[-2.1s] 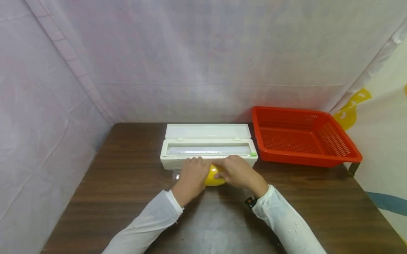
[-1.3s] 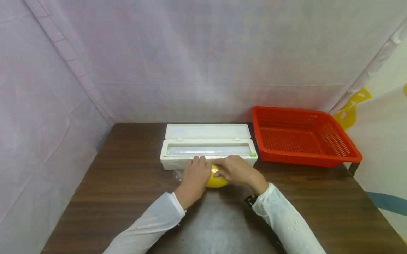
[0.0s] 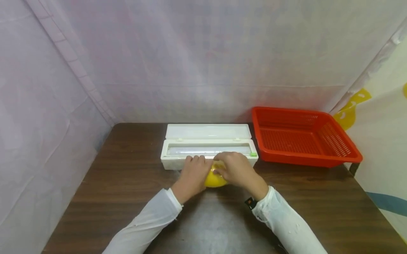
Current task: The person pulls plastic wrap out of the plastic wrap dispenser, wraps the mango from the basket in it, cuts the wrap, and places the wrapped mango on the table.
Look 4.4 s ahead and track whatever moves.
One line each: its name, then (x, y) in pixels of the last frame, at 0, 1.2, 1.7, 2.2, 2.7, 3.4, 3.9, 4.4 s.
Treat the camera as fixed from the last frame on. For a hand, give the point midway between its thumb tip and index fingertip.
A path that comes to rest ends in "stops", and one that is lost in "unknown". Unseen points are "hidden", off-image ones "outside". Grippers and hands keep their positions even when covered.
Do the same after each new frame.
right hand: (211, 167) (215, 177) (212, 176) (212, 178) (212, 178) (213, 179) (211, 175) (209, 176)

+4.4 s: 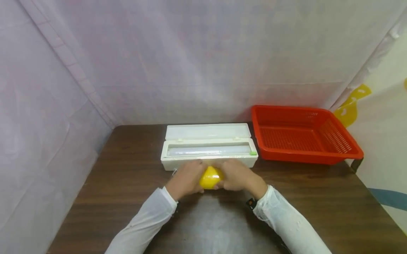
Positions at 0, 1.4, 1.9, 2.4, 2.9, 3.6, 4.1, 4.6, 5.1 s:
left hand: (203, 179) (204, 176) (206, 178) (206, 175) (209, 174) (206, 173) (206, 171) (207, 171) (206, 175)

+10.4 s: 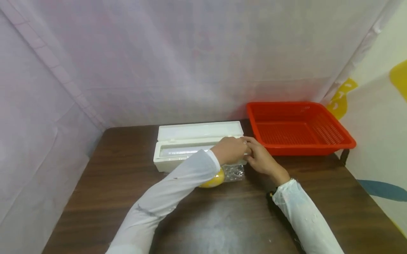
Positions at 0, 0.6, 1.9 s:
left hand: (244, 158) (242, 155) (224, 153)

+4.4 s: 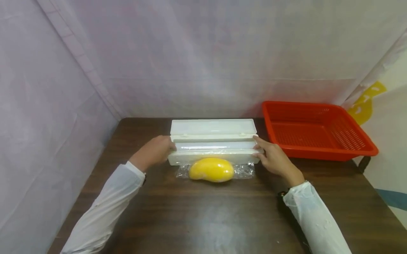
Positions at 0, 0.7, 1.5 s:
left hand: (172, 152) (207, 153) (208, 156)
right hand: (250, 145) (250, 147) (218, 161)

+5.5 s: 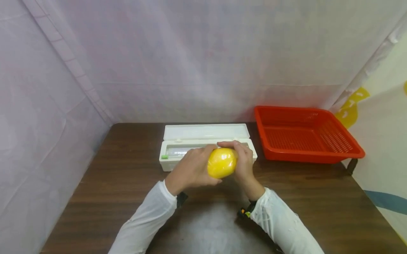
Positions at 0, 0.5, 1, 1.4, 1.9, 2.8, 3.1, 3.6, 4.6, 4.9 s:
yellow mango: (221, 163) (221, 161) (225, 160) (225, 154) (222, 156) (221, 154) (221, 152) (221, 153) (220, 154) (225, 152)
clear plastic wrap sheet: (221, 163) (221, 161) (225, 160) (225, 154) (222, 156) (221, 154) (221, 152) (221, 153) (220, 154) (225, 152)
left hand: (218, 164) (219, 163) (229, 149) (218, 143) (206, 139) (201, 136) (200, 136) (201, 131) (200, 137) (206, 133)
right hand: (226, 142) (223, 141) (227, 142) (234, 137) (234, 139) (235, 136) (234, 134) (235, 135) (233, 138) (239, 134)

